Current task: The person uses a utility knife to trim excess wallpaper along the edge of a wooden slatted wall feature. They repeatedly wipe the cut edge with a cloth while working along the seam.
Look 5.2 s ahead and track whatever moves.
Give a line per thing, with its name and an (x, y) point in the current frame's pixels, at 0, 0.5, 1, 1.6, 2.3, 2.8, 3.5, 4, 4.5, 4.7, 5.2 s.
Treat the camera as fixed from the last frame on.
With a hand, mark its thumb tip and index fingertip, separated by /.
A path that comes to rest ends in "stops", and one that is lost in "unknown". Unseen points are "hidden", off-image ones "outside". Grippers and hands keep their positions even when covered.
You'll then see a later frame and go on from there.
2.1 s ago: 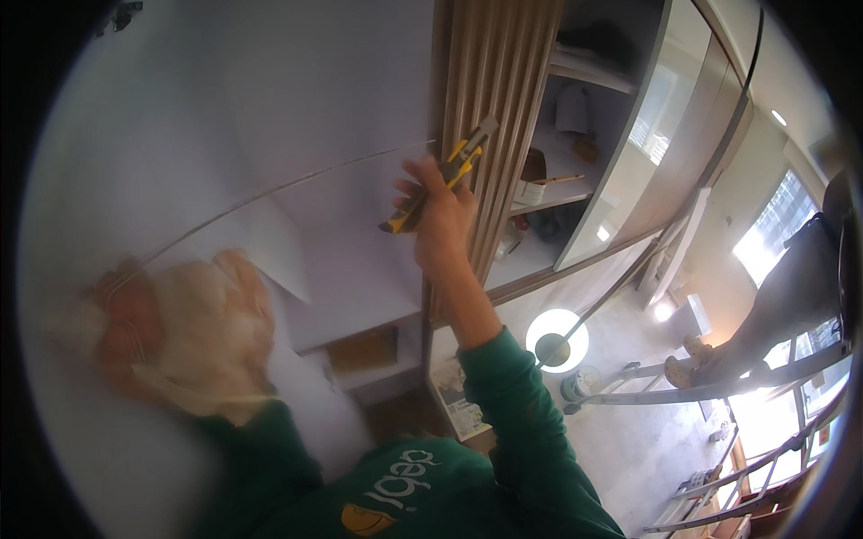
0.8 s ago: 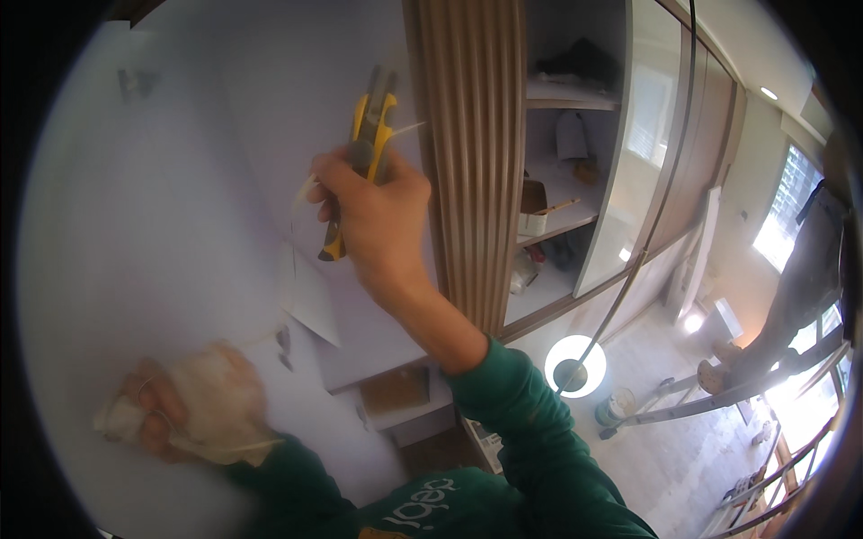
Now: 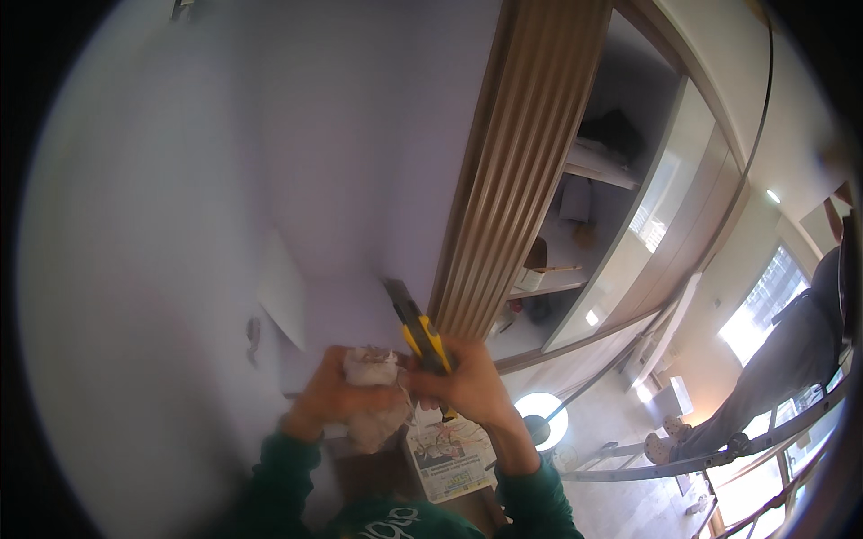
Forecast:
yellow and black utility knife: (426, 345) (434, 346) (487, 234) (488, 216) (479, 242) (469, 274) (484, 236) (483, 238) (461, 283) (456, 301) (441, 288)
crumpled off-white cloth: (374, 393) (388, 393) (363, 375) (370, 367) (371, 360) (370, 360) (375, 361) (371, 356) (360, 353) (359, 352) (348, 350)
left hand: (399, 402)/(403, 367) (394, 390)/(389, 376) (384, 377)/(377, 369) (389, 374)/(384, 365) (388, 366)/(384, 358) (387, 366)/(381, 359) (392, 366)/(389, 357) (389, 361)/(384, 352) (379, 356)/(377, 347) (377, 354)/(377, 346) (362, 354)/(358, 348)
right hand: (403, 375)/(411, 366) (412, 376)/(427, 371) (478, 234)/(490, 219) (470, 210)/(489, 198) (463, 243)/(486, 225) (453, 279)/(469, 263) (467, 238)/(493, 216) (466, 238)/(489, 221) (445, 286)/(470, 266) (440, 301)/(466, 283) (426, 291)/(455, 273)

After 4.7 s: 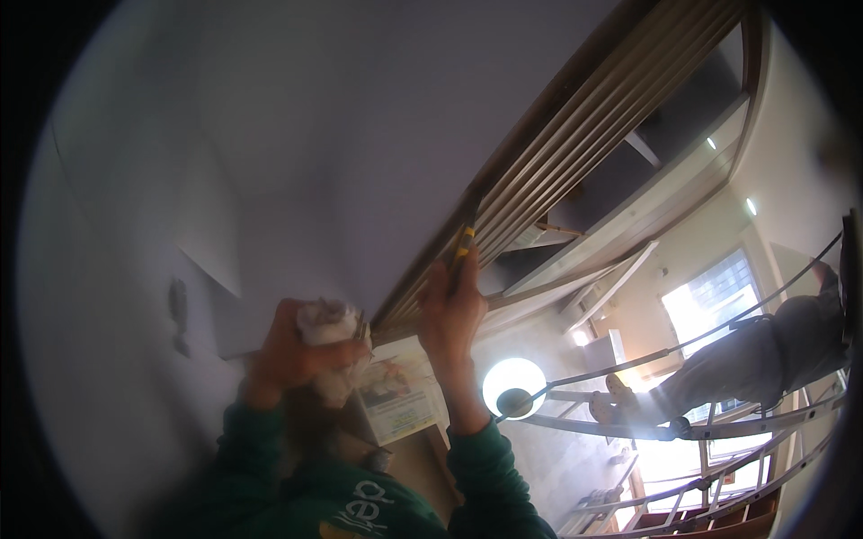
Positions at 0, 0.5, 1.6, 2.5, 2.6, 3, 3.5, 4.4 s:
yellow and black utility knife: (456, 264) (445, 251) (444, 233) (448, 228) (444, 232) (444, 229) (518, 197) (540, 183)
crumpled off-white cloth: (333, 345) (323, 355) (292, 390) (294, 380) (294, 377) (293, 371) (308, 361) (317, 347)
left hand: (361, 351)/(356, 332) (344, 360)/(336, 348) (311, 387)/(296, 370) (312, 377)/(302, 362) (314, 376)/(304, 362) (311, 367)/(297, 344) (332, 366)/(321, 345) (342, 354)/(328, 334)
right hand: (437, 264)/(469, 240) (425, 254)/(464, 230) (426, 229)/(467, 213) (431, 220)/(473, 205) (428, 224)/(469, 209) (427, 223)/(468, 209) (511, 207)/(535, 173) (541, 185)/(553, 154)

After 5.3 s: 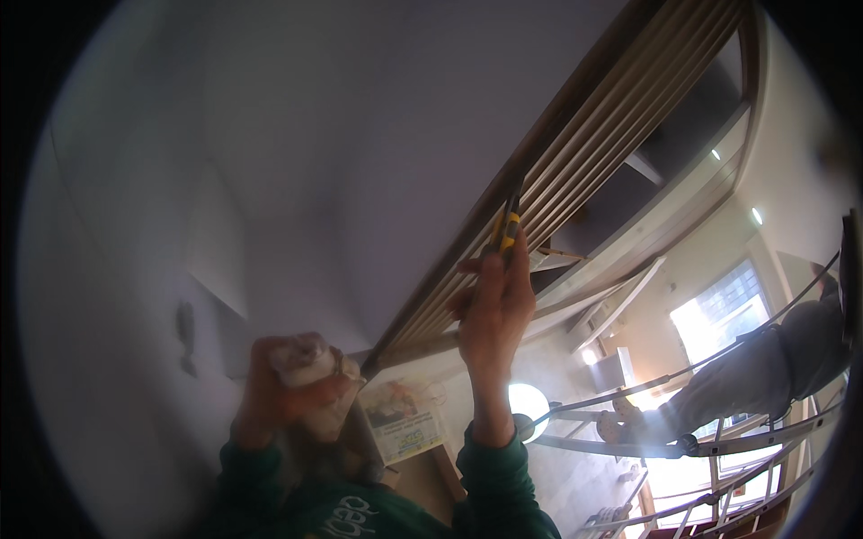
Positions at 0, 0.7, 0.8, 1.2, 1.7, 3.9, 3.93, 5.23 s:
yellow and black utility knife: (503, 247) (453, 312) (450, 313) (387, 267) (388, 245) (376, 200) (374, 201) (396, 146)
crumpled off-white cloth: (317, 377) (319, 396) (317, 403) (254, 488) (260, 532) (278, 527) (279, 527) (277, 515)
left hand: (345, 389)/(332, 370) (343, 397)/(329, 378) (336, 404)/(321, 385) (253, 483)/(229, 458) (267, 523)/(242, 520) (294, 520)/(277, 513) (294, 520)/(277, 513) (295, 507)/(274, 502)
right hand: (495, 254)/(511, 226) (461, 316)/(458, 290) (468, 311)/(448, 289) (442, 236)/(416, 223) (455, 222)/(425, 211) (446, 197)/(431, 178) (443, 200)/(429, 180) (464, 166)/(449, 144)

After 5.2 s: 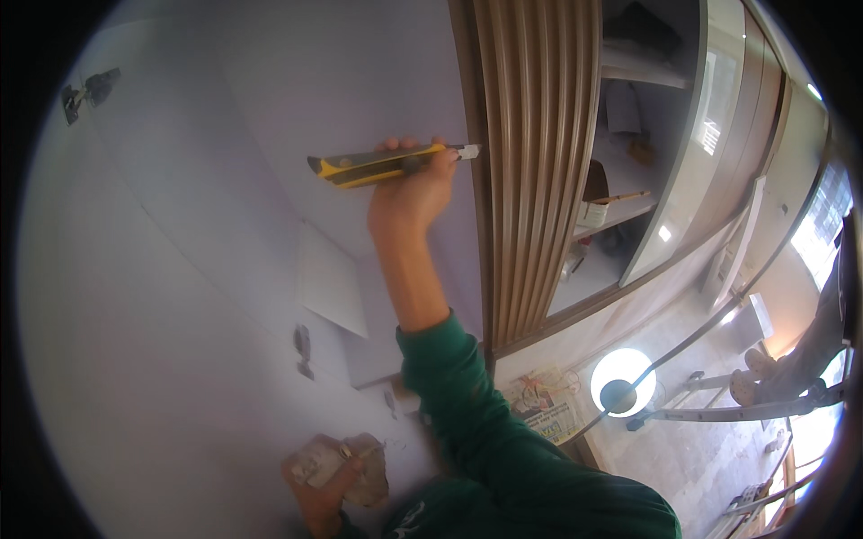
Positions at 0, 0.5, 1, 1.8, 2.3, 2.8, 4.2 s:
yellow and black utility knife: (392, 163) (417, 277) (508, 185) (505, 191) (500, 260) (501, 284) (429, 185)
crumpled off-white cloth: (343, 466) (327, 470) (338, 454) (341, 445) (334, 448) (359, 358) (381, 261)
left hand: (359, 460)/(343, 456) (336, 460)/(325, 456) (356, 451)/(341, 448) (351, 443)/(331, 437) (339, 439)/(332, 439) (354, 334)/(350, 331) (384, 240)/(381, 230)
right hand: (454, 154)/(431, 143) (438, 239)/(422, 228) (493, 168)/(498, 176) (490, 170)/(503, 178) (487, 249)/(504, 232) (505, 263)/(497, 243) (429, 155)/(440, 157)

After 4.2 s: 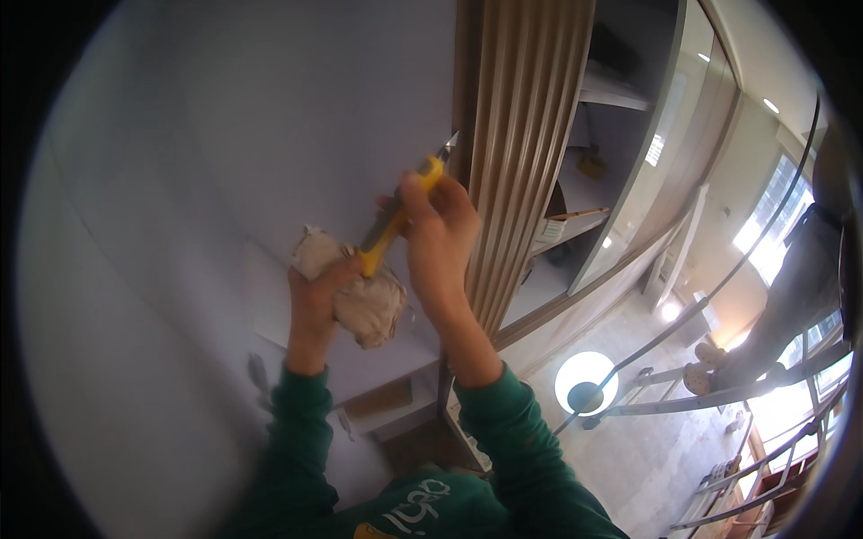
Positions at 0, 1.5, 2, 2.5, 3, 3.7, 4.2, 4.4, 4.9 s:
yellow and black utility knife: (406, 203) (488, 205) (485, 222) (475, 268) (461, 228) (412, 204) (408, 210) (416, 210) (431, 219)
crumpled off-white cloth: (349, 284) (410, 354) (402, 349) (403, 347) (372, 223) (416, 123) (423, 130) stops
left hand: (354, 262)/(348, 250) (424, 344)/(418, 334) (414, 337)/(408, 329) (416, 340)/(410, 328) (404, 210)/(391, 201) (446, 131)/(429, 117) (445, 144)/(431, 130) (454, 134)/(436, 122) (451, 137)/(427, 129)
right hand: (411, 171)/(416, 173) (493, 185)/(490, 151) (489, 203)/(493, 169) (477, 268)/(482, 233) (449, 230)/(478, 193) (409, 185)/(441, 167) (401, 196)/(436, 183) (409, 197)/(444, 180) (414, 219)/(454, 198)

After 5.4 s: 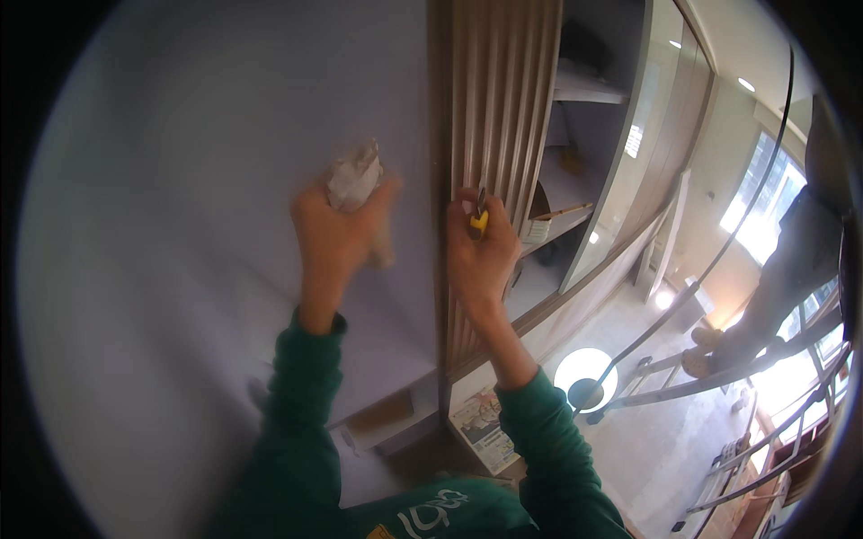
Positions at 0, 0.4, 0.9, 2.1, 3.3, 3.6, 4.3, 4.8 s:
yellow and black utility knife: (479, 224) (469, 186) (468, 207) (469, 345) (469, 360) (487, 301) (462, 258) (462, 261)
crumpled off-white cloth: (360, 193) (348, 249) (344, 265) (408, 349) (404, 368) (384, 360) stops
left hand: (393, 179)/(374, 183) (378, 236)/(364, 237) (373, 250)/(363, 253) (427, 347)/(421, 334) (416, 357)/(411, 345) (389, 342)/(381, 335) (387, 348)/(383, 344) (383, 346)/(380, 340)
right hand: (452, 214)/(474, 189) (457, 187)/(449, 144) (452, 209)/(456, 181) (436, 335)/(435, 337) (437, 361)/(436, 357) (478, 283)/(464, 275) (462, 215)/(447, 224) (457, 217)/(450, 227)

